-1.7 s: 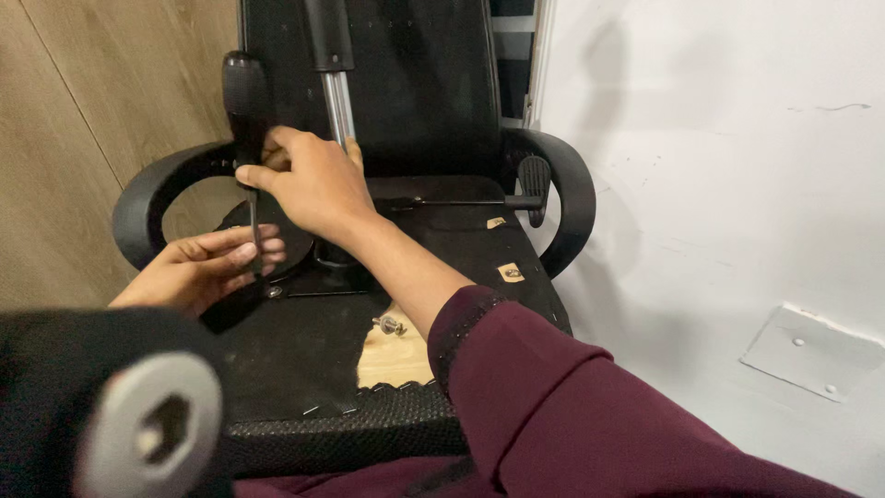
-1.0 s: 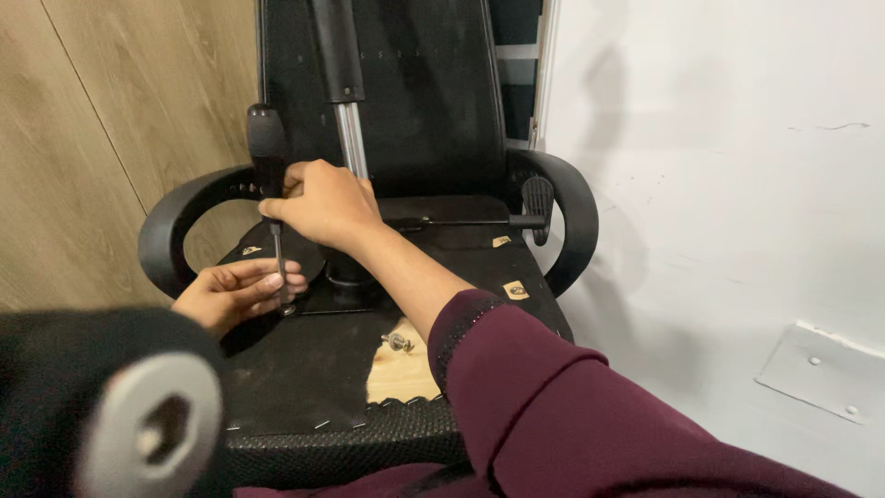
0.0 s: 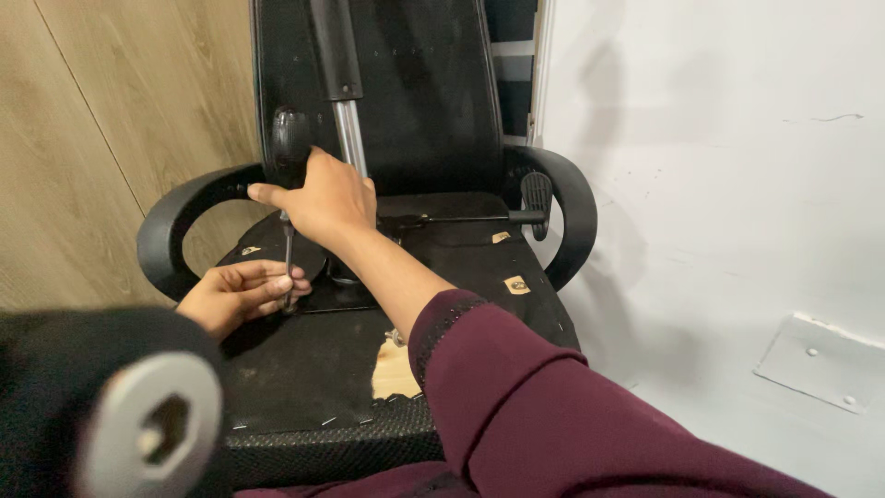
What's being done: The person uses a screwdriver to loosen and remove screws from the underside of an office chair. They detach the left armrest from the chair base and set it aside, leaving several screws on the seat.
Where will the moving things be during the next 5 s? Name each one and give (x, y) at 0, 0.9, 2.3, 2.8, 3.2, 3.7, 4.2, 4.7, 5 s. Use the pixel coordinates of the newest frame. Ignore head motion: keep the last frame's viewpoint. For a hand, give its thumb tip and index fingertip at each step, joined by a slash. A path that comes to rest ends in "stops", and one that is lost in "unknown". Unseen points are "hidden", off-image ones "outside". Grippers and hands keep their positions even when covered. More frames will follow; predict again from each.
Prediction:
black-handled screwdriver: (289, 177) (265, 185) stops
right hand: (251, 191)/(302, 177) (244, 207)/(289, 206) (255, 212)/(289, 196) (255, 219)/(295, 195) (270, 220)/(285, 179) (254, 221)/(296, 217) (257, 218)/(287, 226) (256, 210)/(294, 225) (260, 211)/(297, 225)

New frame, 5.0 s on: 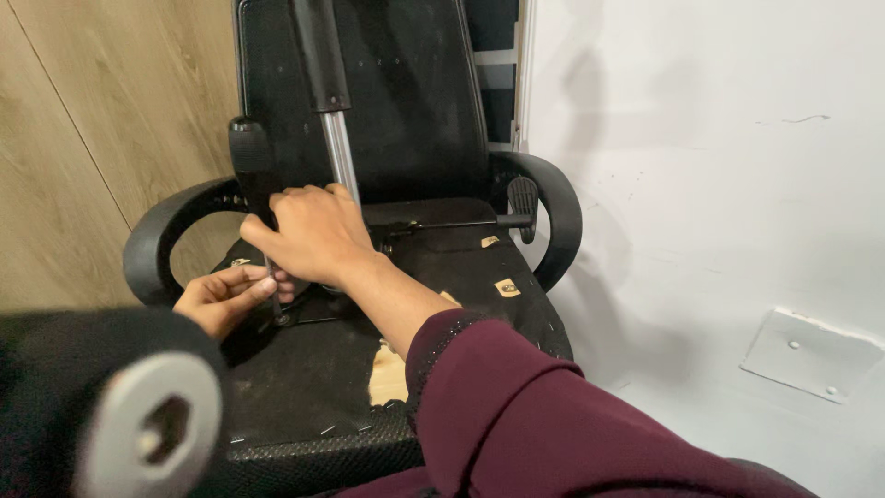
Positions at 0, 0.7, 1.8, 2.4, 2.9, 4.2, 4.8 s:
black-handled screwdriver: (259, 198) (231, 198) (217, 210) (259, 198) (230, 199) (255, 196) (258, 191)
left hand: (267, 285)/(283, 276) (263, 283)/(272, 278) (269, 293)/(252, 290) (266, 286)/(273, 278) (270, 289)/(256, 286) (259, 275)/(275, 260) (253, 270)/(269, 253)
right hand: (250, 220)/(288, 234) (234, 231)/(270, 235) (228, 248)/(258, 228) (234, 236)/(287, 238) (228, 238)/(269, 238) (242, 227)/(280, 236) (233, 219)/(283, 229)

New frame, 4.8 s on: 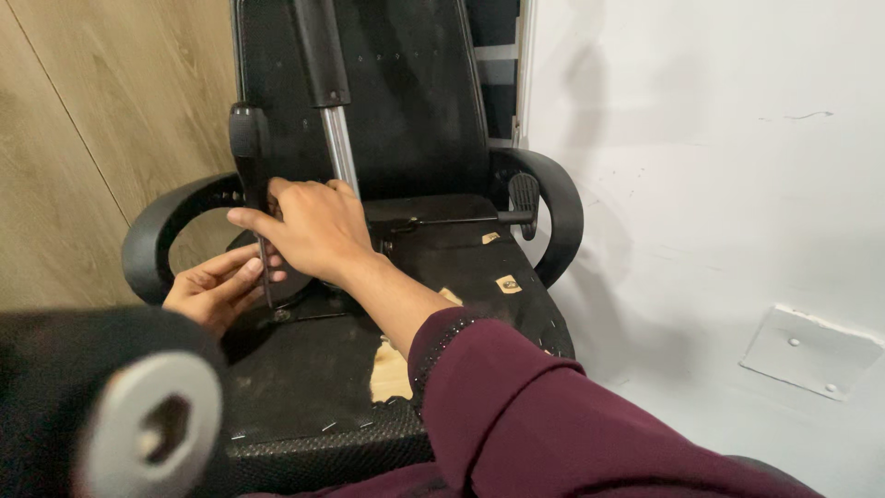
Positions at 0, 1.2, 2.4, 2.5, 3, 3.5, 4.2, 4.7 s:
left hand: (250, 268)/(266, 251) (253, 268)/(274, 250) (266, 279)/(285, 265) (268, 281)/(283, 269) (269, 283)/(266, 277) (265, 278)/(279, 274) stops
right hand: (229, 217)/(280, 227) (225, 223)/(281, 223) (249, 225)/(277, 203) (250, 224)/(279, 193) (227, 223)/(278, 223) (238, 217)/(280, 229) (235, 219)/(284, 223) (230, 221)/(287, 223)

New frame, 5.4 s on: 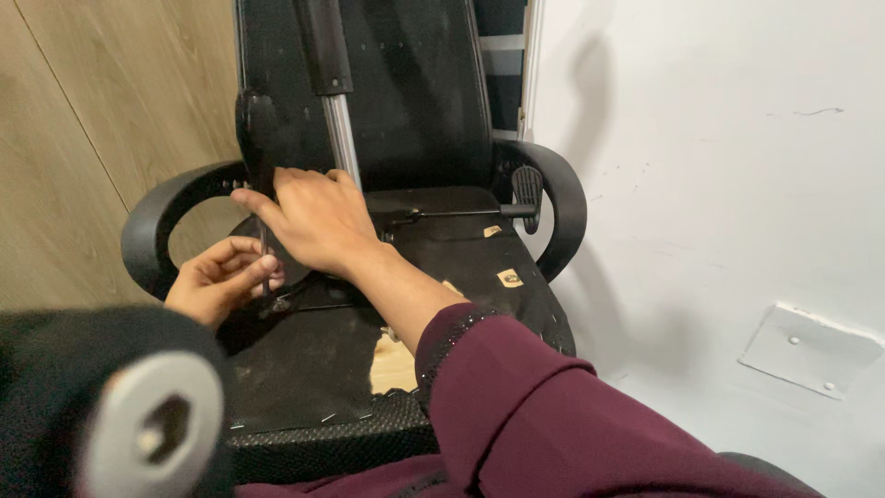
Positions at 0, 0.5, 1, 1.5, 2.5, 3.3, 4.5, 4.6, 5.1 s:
left hand: (263, 264)/(268, 253) (288, 294)/(291, 274) (286, 299)/(295, 267) (289, 301)/(289, 263) (282, 302)/(290, 269) (281, 309)/(293, 269) (282, 307)/(295, 268) (276, 306)/(288, 269) (261, 277)/(275, 256)
right hand: (239, 198)/(287, 207) (243, 185)/(285, 188) (239, 194)/(282, 196) stops

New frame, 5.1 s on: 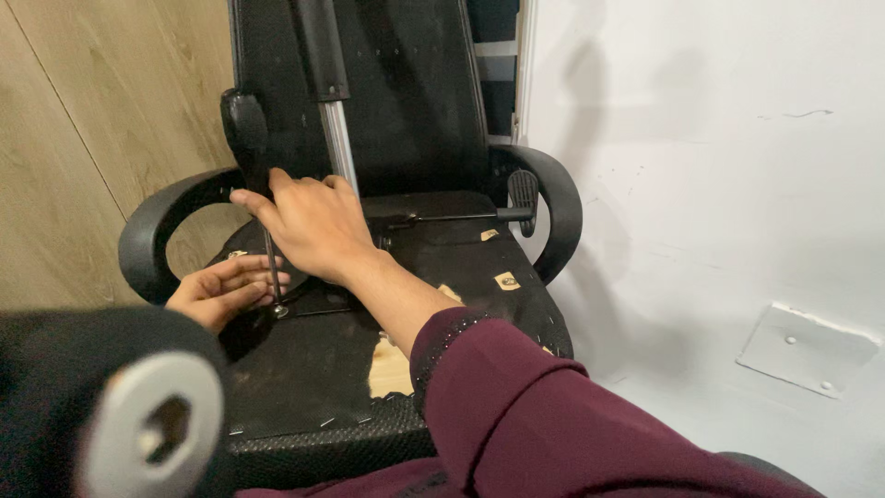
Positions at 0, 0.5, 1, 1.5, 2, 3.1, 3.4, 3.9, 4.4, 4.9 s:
black-handled screwdriver: (256, 176) (252, 184) (249, 186) (248, 186) (245, 187) (245, 187) (247, 188) (252, 190) (236, 189) (244, 185)
left hand: (259, 284)/(273, 263) (263, 284)/(277, 271) (258, 285)/(269, 273) (261, 286)/(275, 272) (264, 288)/(278, 282) (271, 284)/(272, 278) (265, 285)/(274, 275) (260, 280)/(277, 269) (264, 283)/(259, 276) (265, 281)/(265, 266)
right hand: (236, 199)/(278, 206) (239, 207)/(275, 208) (244, 206)/(273, 209) (244, 206)/(275, 210) (238, 208)/(269, 214) (243, 222)/(274, 219) (244, 220)/(275, 218) (245, 219)/(281, 221) (232, 229)/(276, 230) (238, 219)/(272, 215)

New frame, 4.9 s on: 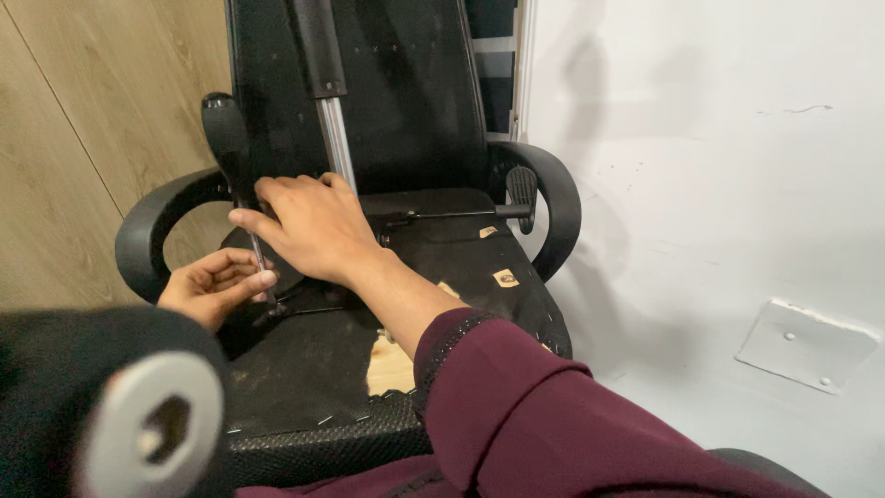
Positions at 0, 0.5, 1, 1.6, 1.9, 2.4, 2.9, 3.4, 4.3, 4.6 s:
black-handled screwdriver: (241, 183) (237, 183) (239, 186) (245, 187) (234, 190) (253, 193) (251, 191) (196, 200) (248, 193) (255, 190)
left hand: (263, 279)/(263, 264) (255, 270)/(262, 253) (258, 276)/(268, 265) (261, 279)/(275, 264) (263, 282)/(268, 273) (268, 283)/(277, 276) (259, 276)/(274, 267) (261, 278)/(248, 274) (272, 283)/(271, 273) (262, 277)/(281, 261)
right hand: (235, 217)/(269, 213) (233, 214)/(264, 205) (238, 220)/(267, 216) (239, 223)/(275, 220) (228, 227)/(270, 224) (234, 220)/(283, 225) (227, 222)/(279, 220) (225, 231)/(270, 231) (232, 229)/(279, 226) (241, 224)/(280, 217)

